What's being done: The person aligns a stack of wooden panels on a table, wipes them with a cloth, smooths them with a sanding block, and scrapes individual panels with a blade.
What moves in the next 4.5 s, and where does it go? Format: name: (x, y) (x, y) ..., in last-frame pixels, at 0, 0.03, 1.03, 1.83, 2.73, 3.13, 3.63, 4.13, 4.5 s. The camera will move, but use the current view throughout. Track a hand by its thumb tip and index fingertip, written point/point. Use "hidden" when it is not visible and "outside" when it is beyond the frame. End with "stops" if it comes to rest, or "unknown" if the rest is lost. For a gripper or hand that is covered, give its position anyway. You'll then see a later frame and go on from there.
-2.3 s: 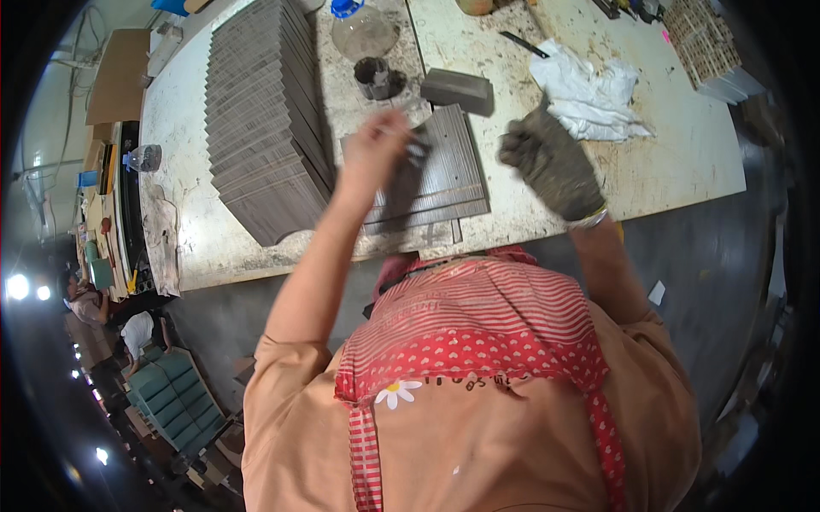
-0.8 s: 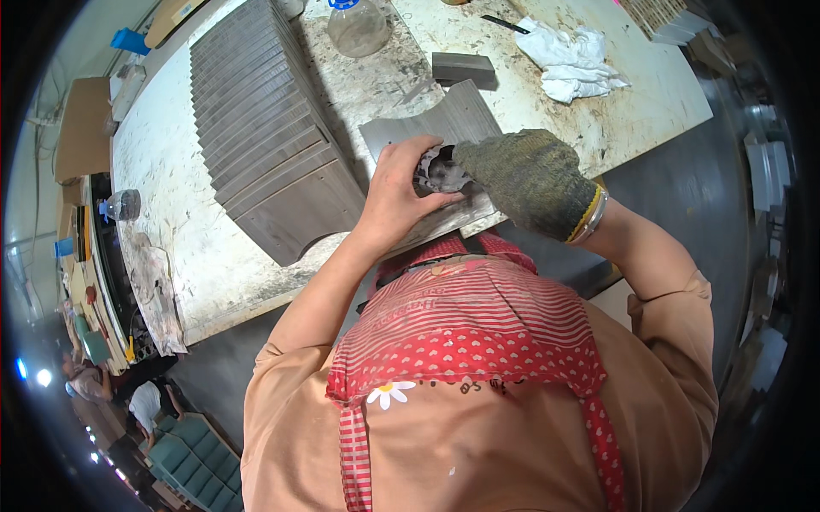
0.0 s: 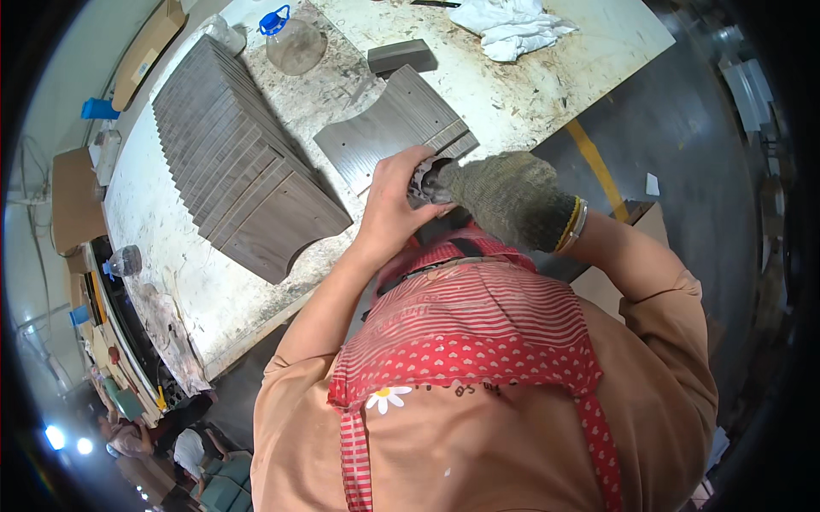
small dark cup of grey filler paste: (433, 183) (437, 183) (461, 195) (390, 113) (397, 82) stops
thin metal scraper blade: (439, 189) (443, 188) (499, 191) (488, 183) (486, 148) (480, 149) (480, 141) (447, 160) (483, 139)
left hand: (443, 205)/(430, 147) (448, 205)/(435, 148) (463, 216)/(453, 160) (412, 131)/(387, 88) (415, 94)/(385, 71) stops
right hand: (472, 200)/(455, 172) (473, 203)/(454, 174) (516, 201)/(504, 200) (507, 206)/(492, 201) (491, 160)/(494, 148) (487, 161)/(492, 144) (490, 158)/(493, 140) (462, 176)/(464, 158) (488, 154)/(493, 139)

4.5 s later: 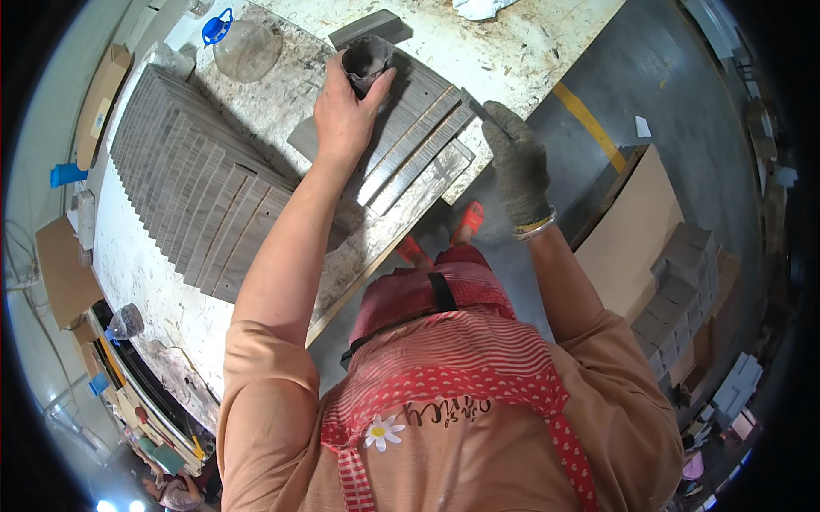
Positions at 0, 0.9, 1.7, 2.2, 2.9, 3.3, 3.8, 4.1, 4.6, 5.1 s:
thin metal scraper blade: (478, 109) (446, 137) (424, 162) (471, 107) (450, 133) (438, 148) (476, 115) (464, 119) (459, 116) (459, 124)
right hand: (487, 124)/(488, 106) (461, 148)/(451, 134) (447, 187)/(439, 162) (499, 118)/(483, 103) (492, 147)/(476, 127) (450, 169)/(441, 142) (491, 145)/(484, 122) (484, 145)/(474, 123) (478, 136)/(469, 113) (468, 135)/(475, 122)

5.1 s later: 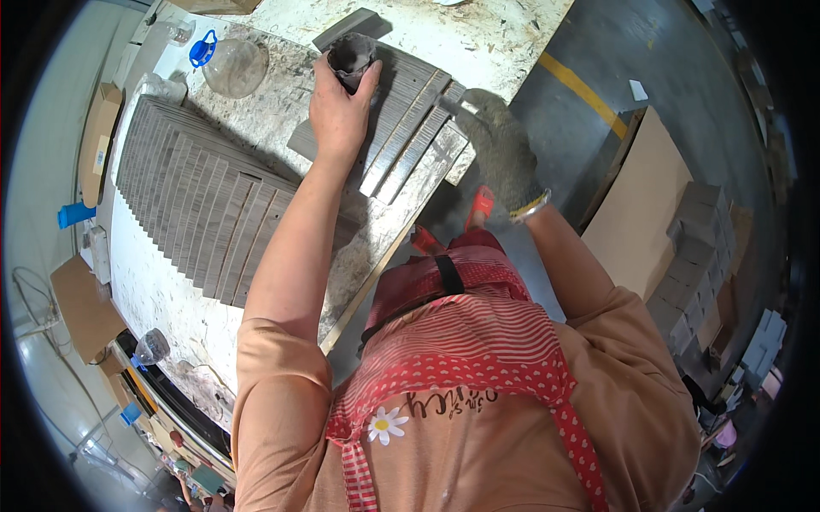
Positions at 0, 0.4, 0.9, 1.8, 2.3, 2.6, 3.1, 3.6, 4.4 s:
thin metal scraper blade: (451, 106) (443, 113) (431, 128) (462, 71) (441, 113) (428, 138) (412, 167) (405, 159) (427, 150)
right hand: (461, 115)/(467, 102) (456, 126)/(463, 125) (443, 141)/(448, 135) (477, 94)/(478, 86) (447, 159)/(439, 145) (442, 165)/(430, 147) (435, 181)/(426, 171) (424, 164)/(429, 163) (442, 154)/(445, 162)

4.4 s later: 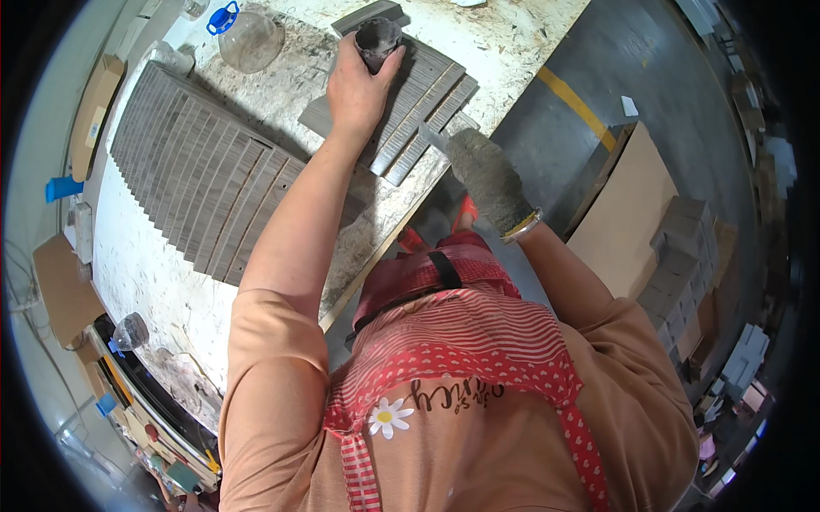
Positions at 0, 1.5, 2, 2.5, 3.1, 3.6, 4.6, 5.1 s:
thin metal scraper blade: (434, 138) (403, 174) (429, 145) (430, 130) (438, 153) (450, 139) (472, 113) (481, 110)
right hand: (450, 143)/(450, 152) (421, 207)/(418, 201) (449, 171)/(425, 138) (447, 158)/(428, 131) (463, 173)/(450, 161) (493, 85)/(486, 80) (492, 110)/(479, 121) (498, 125)/(492, 112)

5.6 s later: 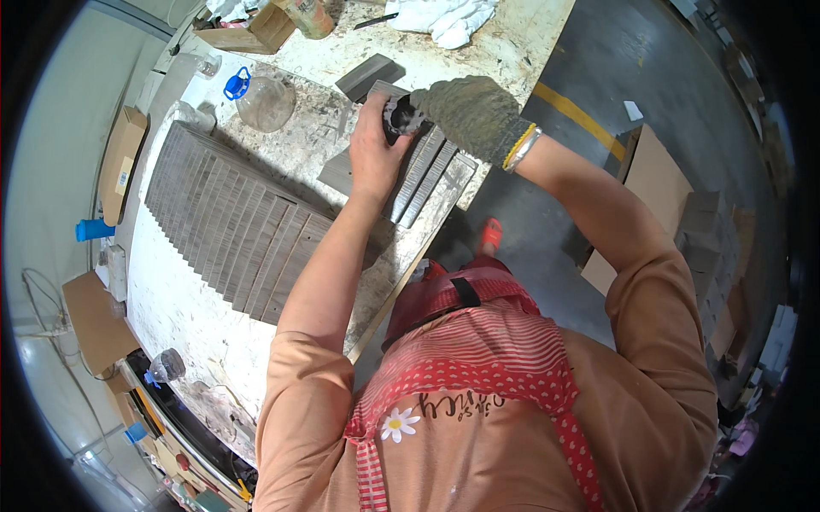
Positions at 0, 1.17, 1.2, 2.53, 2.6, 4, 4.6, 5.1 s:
small dark cup of grey filler paste: (402, 116) (395, 112) (393, 110) (382, 103) stops
thin metal scraper blade: hidden (451, 110) (456, 114) (425, 213) (428, 212) (430, 202) (435, 195) (424, 196)
left hand: (408, 132)/(386, 94) (404, 122)/(375, 91) (402, 120)/(372, 90) (406, 110)/(372, 97) stops
right hand: (437, 111)/(427, 102) (471, 114)/(460, 116) (478, 119)/(463, 120) (445, 219)/(435, 204) (449, 217)/(439, 201) (453, 208)/(448, 193) (465, 219)/(450, 199) (453, 233)/(437, 205)

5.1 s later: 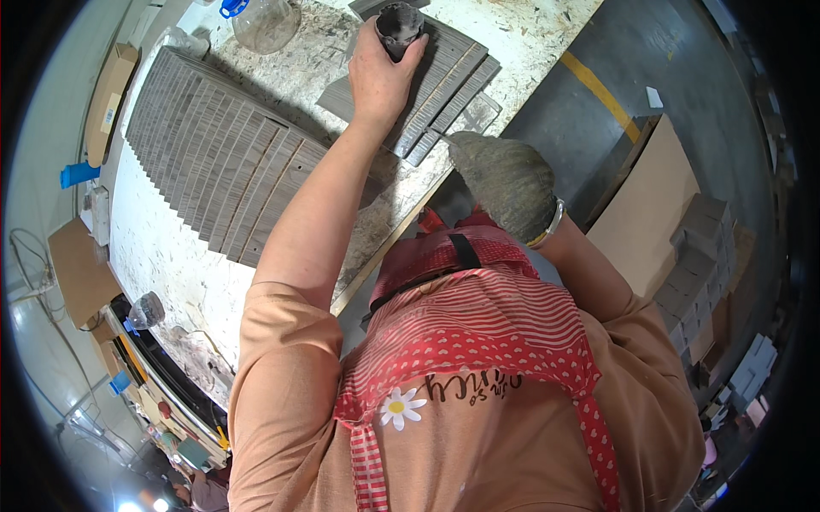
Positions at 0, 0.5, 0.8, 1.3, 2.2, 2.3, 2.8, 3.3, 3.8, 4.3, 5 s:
thin metal scraper blade: (438, 134) (448, 154) (455, 152) (454, 153) (432, 126) (429, 131) (452, 156) (440, 149) (434, 160) (430, 176) (435, 165)
right hand: (465, 181)/(451, 147) (483, 173)/(463, 149) (479, 171)/(467, 149) (475, 165)/(465, 144) (469, 145)/(451, 123) (468, 151)/(449, 129) (474, 169)/(459, 150) (471, 166)/(454, 146) (465, 177)/(453, 159) (460, 181)/(446, 165) (460, 179)/(447, 159)

